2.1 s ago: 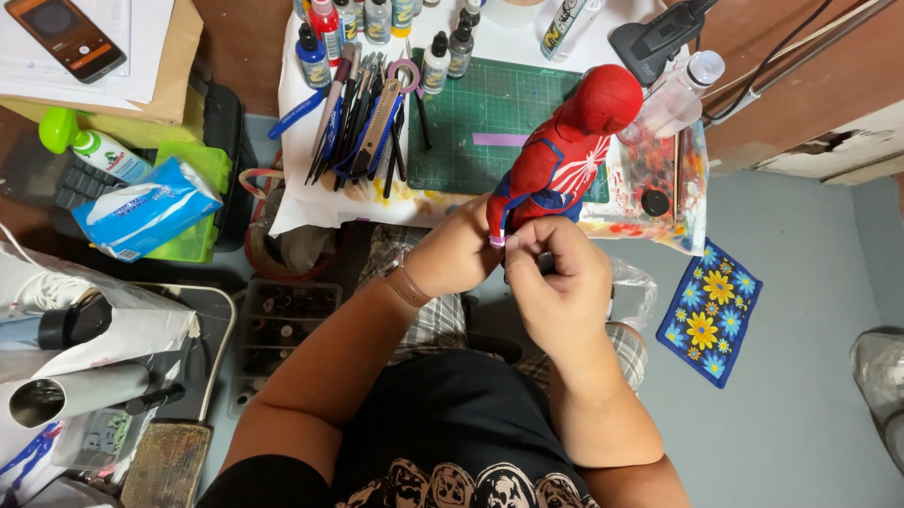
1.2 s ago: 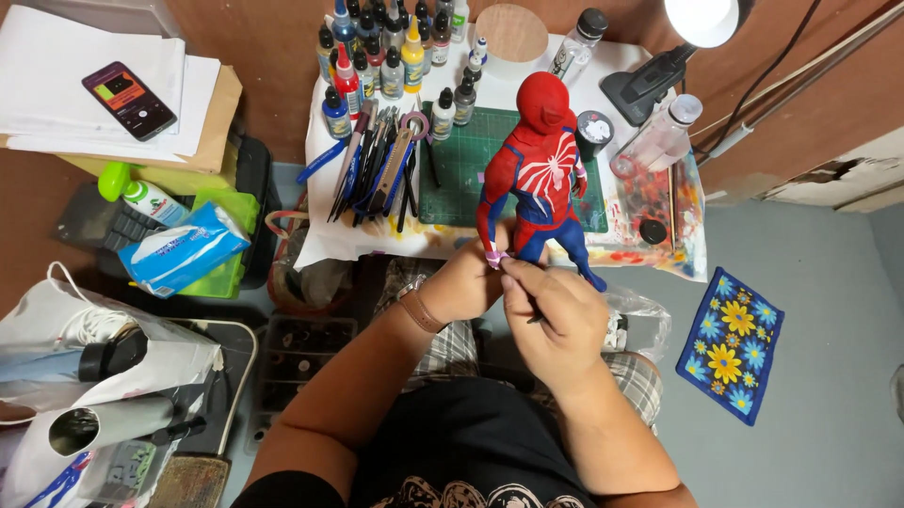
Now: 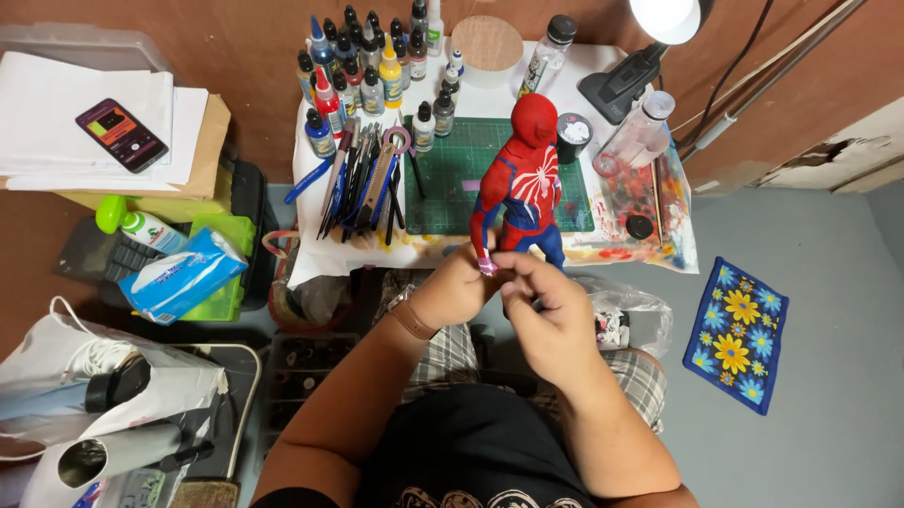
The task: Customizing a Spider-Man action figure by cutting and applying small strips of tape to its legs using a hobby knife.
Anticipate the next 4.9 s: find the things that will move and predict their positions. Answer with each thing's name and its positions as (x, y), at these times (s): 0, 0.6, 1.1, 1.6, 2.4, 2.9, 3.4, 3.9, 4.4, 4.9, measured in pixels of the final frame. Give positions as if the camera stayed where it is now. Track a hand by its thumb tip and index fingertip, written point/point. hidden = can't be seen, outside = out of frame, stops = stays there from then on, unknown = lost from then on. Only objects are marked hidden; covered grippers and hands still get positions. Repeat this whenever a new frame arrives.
Spider-Man action figure: (523, 202) (534, 204) (537, 198) (534, 186) (538, 142) (512, 134) (517, 79) (534, 38) (518, 48) (530, 39)
black tweezers: hidden hidden (529, 313) (540, 315) (607, 270) (612, 269) (573, 129) (579, 58) (573, 42) (580, 36)
left hand: (522, 263)/(521, 263) (529, 259)/(526, 260) (523, 259)/(528, 252) (523, 260)/(524, 236) (525, 244)/(501, 204) (512, 227)/(487, 190) (506, 153)/(483, 127) (471, 141)/(463, 121) (438, 190)/(432, 177) (442, 192)/(442, 192)
right hand: (507, 285)/(495, 262) (503, 265)/(496, 259) (519, 259)/(512, 252) (532, 257)/(524, 238) (580, 255)/(576, 234) (585, 252)/(585, 234) (536, 119)/(565, 109) (556, 58)/(584, 75) (546, 48)/(559, 52) (558, 48)/(562, 43)

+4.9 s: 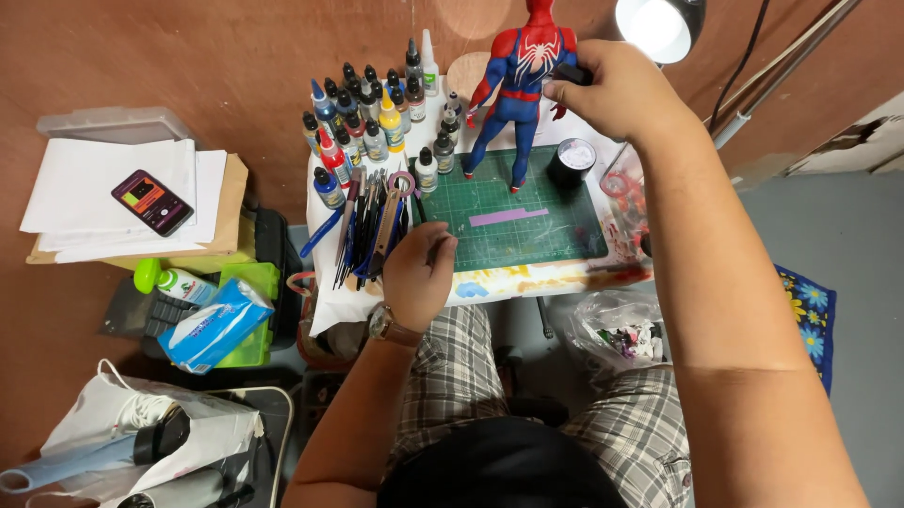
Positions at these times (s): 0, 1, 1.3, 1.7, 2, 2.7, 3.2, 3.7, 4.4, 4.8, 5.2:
Spider-Man action figure: (521, 85) (506, 137) stops
blue utility knife: (387, 222) (387, 222) (387, 222) (387, 222) (389, 215) (394, 197) (516, 276) (561, 309) (583, 235) (570, 233) (566, 231)
black tweezers: (572, 73) (673, 176) (629, 248) (495, 252) (449, 233) (449, 243) stops
left hand: (449, 237)/(450, 235) (486, 257)/(484, 241) (507, 247)/(505, 232) (448, 243)/(451, 236) (394, 199)/(389, 201) (401, 220)/(378, 226) (524, 277)/(505, 260) (557, 303)/(550, 297) (539, 273)/(533, 259) stops
right hand: (551, 88)/(554, 83) (670, 145)/(645, 156) (659, 206)/(615, 221) (503, 273)/(491, 253) (444, 270)/(440, 243) (471, 280)/(469, 257) (517, 300)/(513, 262) (571, 334)/(557, 318) (588, 254)/(595, 235) (571, 251)/(578, 230) (568, 251)/(577, 231)

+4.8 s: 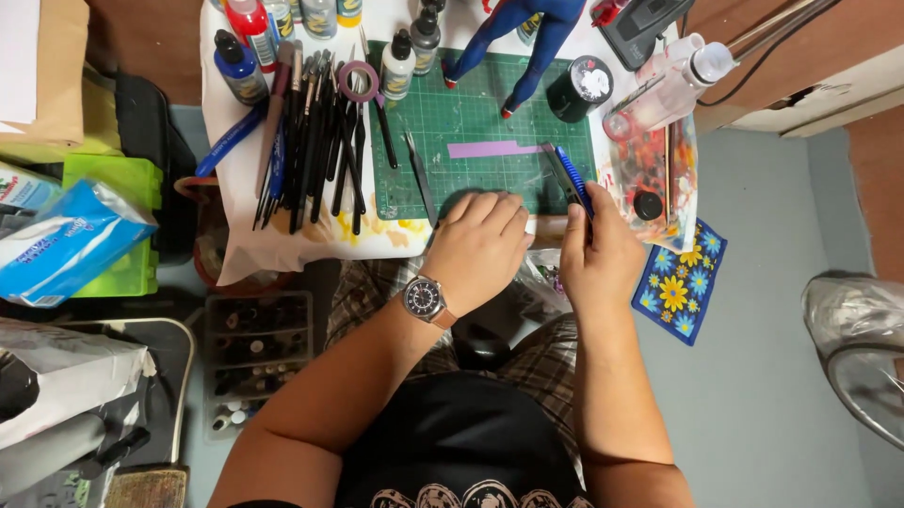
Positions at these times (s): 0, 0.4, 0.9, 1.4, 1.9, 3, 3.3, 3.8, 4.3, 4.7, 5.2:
blue utility knife: (573, 183) (566, 180) (572, 180) (564, 178) (565, 179) (565, 181) (556, 177) (558, 179) (557, 186) (578, 171) (504, 256)
left hand: (529, 230)/(525, 212) (530, 231)/(525, 211) (529, 231)/(525, 213) (530, 230)/(526, 213) (530, 229)/(524, 212) (530, 229)/(524, 215) (528, 228)/(523, 216) (527, 226)/(522, 216) (525, 226)/(522, 215) (527, 230)/(523, 215) (497, 240)/(518, 211)
right hand: (573, 207)/(587, 183) (568, 206)/(584, 183) (574, 206)/(588, 184) (567, 203)/(579, 181) (569, 201)/(582, 178) (568, 207)/(580, 183) (561, 203)/(572, 180) (564, 202)/(575, 178) (565, 208)/(574, 185) (595, 206)/(607, 177) (516, 266)/(499, 248)

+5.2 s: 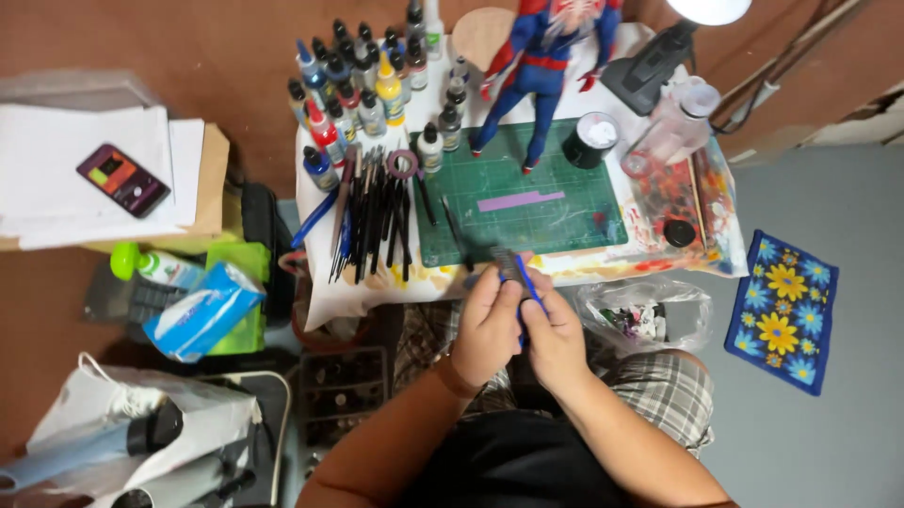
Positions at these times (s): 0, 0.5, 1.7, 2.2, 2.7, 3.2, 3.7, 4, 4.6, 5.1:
blue utility knife: (520, 289) (497, 283) (549, 247) (617, 207) stops
left hand: (510, 275)/(528, 250) (480, 264)/(495, 252) (546, 241)/(533, 240) (555, 259)/(549, 245) (553, 261)/(548, 248) (554, 262)/(547, 249) (556, 262)/(548, 249) (556, 263)/(548, 249) (548, 213)/(552, 208) (545, 212)/(561, 195)
right hand: (535, 298)/(520, 284) (528, 304)/(513, 282) (567, 273)/(556, 263) (648, 218)/(646, 208) (648, 220)/(645, 213) (648, 215)/(640, 212) (649, 212)/(640, 207) stops

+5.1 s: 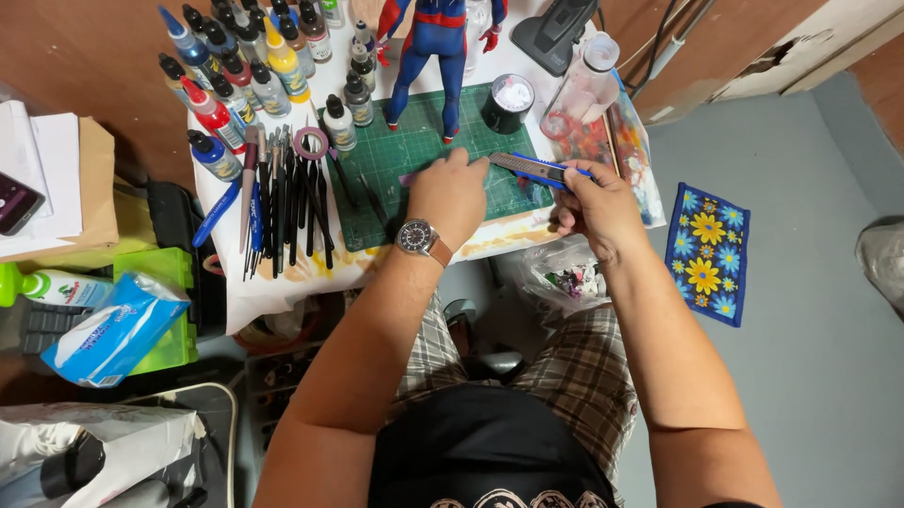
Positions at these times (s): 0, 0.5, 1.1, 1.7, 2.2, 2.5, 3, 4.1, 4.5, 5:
Spider-Man action figure: (436, 35) (436, 35) (436, 35) (438, 8) (436, 10) (440, 8) (404, 113) (473, 211) (477, 216) (466, 231)
blue utility knife: (541, 172) (543, 171) (542, 169) (570, 190) (573, 192) (572, 190) (673, 259) (661, 312) (647, 322) (592, 341)
left hand: (471, 182)/(486, 164) (477, 183)/(487, 161) (473, 171)/(474, 158) (415, 109)/(382, 74) (422, 78)/(400, 49) (428, 78)/(415, 52) (455, 207)/(457, 191) (496, 299)/(489, 276) (485, 290)/(488, 257) (481, 293)/(480, 262)
right hand: (567, 169)/(560, 164) (571, 169)/(561, 163) (577, 168)/(568, 162) (588, 210)/(579, 190) (591, 213)/(582, 187) (594, 203)/(583, 184) (676, 288)/(674, 218) (667, 327)/(658, 298) (657, 337)/(649, 303) (600, 339)/(592, 328)

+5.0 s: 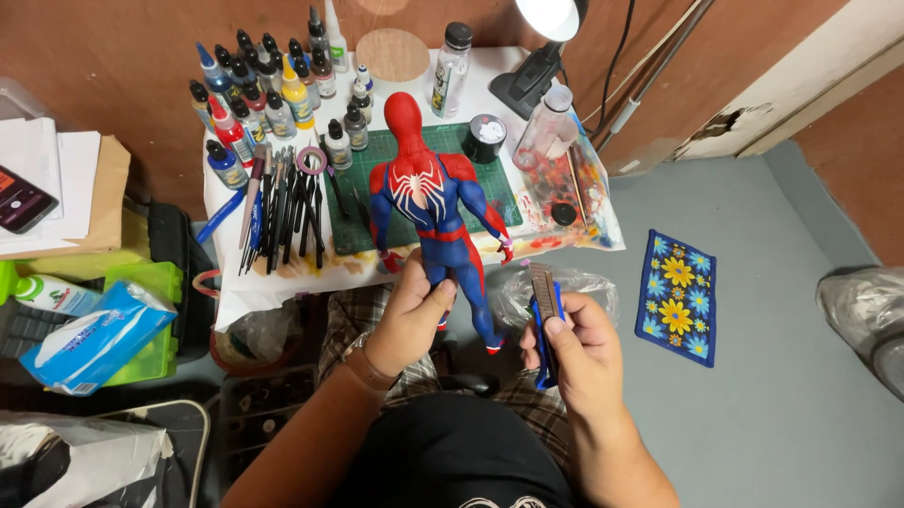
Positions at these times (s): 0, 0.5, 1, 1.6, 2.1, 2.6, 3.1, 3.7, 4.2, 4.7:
Spider-Man action figure: (438, 226) (416, 232) (392, 248) (389, 254) (389, 256) (439, 235) stops
blue utility knife: (545, 325) (533, 333) (493, 334) (491, 334) (489, 333) (566, 318) (559, 313) stops
left hand: (450, 284)/(451, 258) (441, 276)/(444, 260) (438, 282)/(431, 251) (438, 288)/(432, 260) (439, 287)/(436, 257) (435, 288)/(445, 267) stops
right hand: (551, 321)/(545, 314) (543, 323)/(529, 319) (504, 324)/(481, 320) (501, 322)/(482, 318) (499, 323)/(483, 320) (566, 326)/(560, 316) (564, 317)/(555, 313) stops

